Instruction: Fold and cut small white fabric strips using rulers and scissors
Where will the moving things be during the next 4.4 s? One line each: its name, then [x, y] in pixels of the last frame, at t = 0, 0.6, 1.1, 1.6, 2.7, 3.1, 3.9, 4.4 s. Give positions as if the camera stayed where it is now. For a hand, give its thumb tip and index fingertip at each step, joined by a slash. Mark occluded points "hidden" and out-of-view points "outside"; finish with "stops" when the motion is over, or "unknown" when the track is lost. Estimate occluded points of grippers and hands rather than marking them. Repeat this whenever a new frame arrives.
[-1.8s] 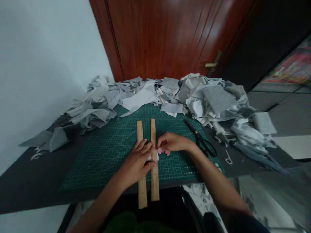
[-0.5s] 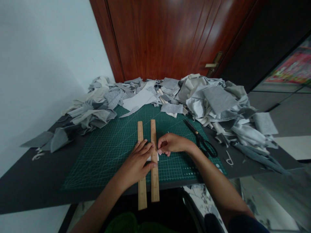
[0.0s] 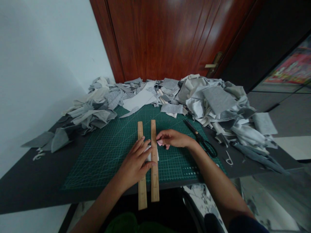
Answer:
left hand: [153, 162]/[154, 149] [151, 159]/[154, 160] [148, 156]/[152, 151] [149, 157]/[152, 154] [148, 157]/[153, 150] stops
right hand: [157, 145]/[158, 143] [154, 146]/[157, 140] [154, 163]/[153, 144] [153, 164]/[151, 144] [152, 164]/[151, 142] [153, 163]/[154, 141] stops

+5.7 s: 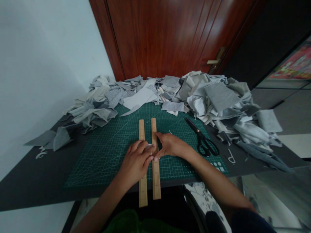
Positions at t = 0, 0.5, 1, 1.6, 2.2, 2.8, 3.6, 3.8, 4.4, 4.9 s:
pink tailor's chalk: hidden hidden hidden hidden [163, 135] [161, 138] [160, 145] stops
left hand: [149, 156]/[155, 150] [153, 158]/[156, 150] [153, 159]/[156, 149] [156, 160]/[157, 150] [157, 161]/[157, 147] [158, 163]/[157, 147] stops
right hand: [153, 160]/[154, 141] [153, 161]/[153, 139] [155, 157]/[152, 141] [155, 157]/[151, 141] [162, 137]/[160, 136] [159, 140]/[159, 139] [159, 147]/[159, 146] [159, 147]/[159, 146] stops

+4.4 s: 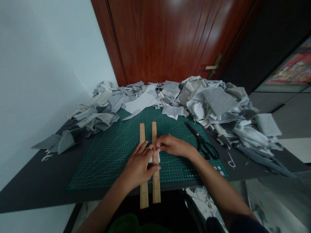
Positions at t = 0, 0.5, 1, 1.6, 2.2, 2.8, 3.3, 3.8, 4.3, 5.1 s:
pink tailor's chalk: [159, 149] [159, 149] [160, 150] [160, 147] [160, 146] [161, 150] [161, 153] [162, 160] [163, 158] [164, 168]
right hand: [159, 149]/[158, 151] [160, 149]/[158, 151] [159, 150]/[158, 151] [158, 147]/[159, 148] [157, 146]/[160, 148] [158, 150]/[160, 150] [158, 152]/[160, 153] [159, 161]/[161, 160] [157, 159]/[161, 158] [159, 169]/[162, 167]

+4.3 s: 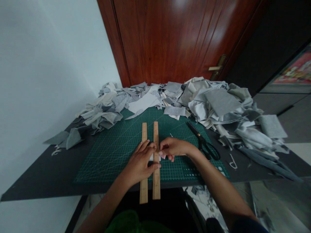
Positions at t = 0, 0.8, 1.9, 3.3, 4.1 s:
pink tailor's chalk: [163, 156] [164, 166] [163, 157] [163, 159] [162, 141]
right hand: [158, 157]/[162, 157] [159, 167]/[162, 165] [158, 156]/[159, 157] [158, 157]/[161, 158] [159, 139]/[163, 144]

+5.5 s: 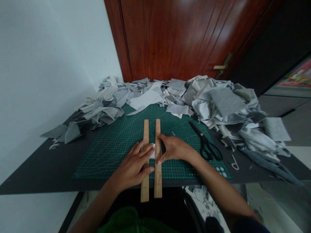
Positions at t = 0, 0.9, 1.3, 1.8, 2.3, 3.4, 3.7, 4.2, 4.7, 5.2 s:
left hand: [152, 168]/[157, 150] [155, 172]/[161, 153] [155, 171]/[162, 154] [142, 151]/[142, 139] [144, 167]/[147, 146] [145, 168]/[147, 146] stops

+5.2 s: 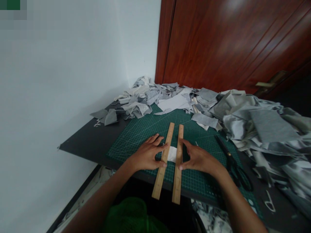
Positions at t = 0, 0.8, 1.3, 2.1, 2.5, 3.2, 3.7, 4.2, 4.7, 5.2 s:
pink tailor's chalk: hidden hidden hidden hidden hidden hidden [157, 174] [163, 138] stops
left hand: [165, 168]/[169, 147] [164, 168]/[168, 146] [164, 167]/[167, 147] [168, 164]/[164, 139] [168, 164]/[168, 143] [168, 166]/[168, 144] [165, 162]/[167, 143] [167, 164]/[168, 144] [166, 164]/[167, 144] [164, 161]/[167, 143]
right hand: [179, 169]/[179, 140] [172, 159]/[165, 157] [169, 159]/[167, 161] [170, 158]/[167, 161] [169, 158]/[166, 161] [135, 232]/[129, 223] [157, 176]/[153, 175] [161, 138]/[160, 133] [163, 158]/[165, 136] [159, 171]/[165, 137]

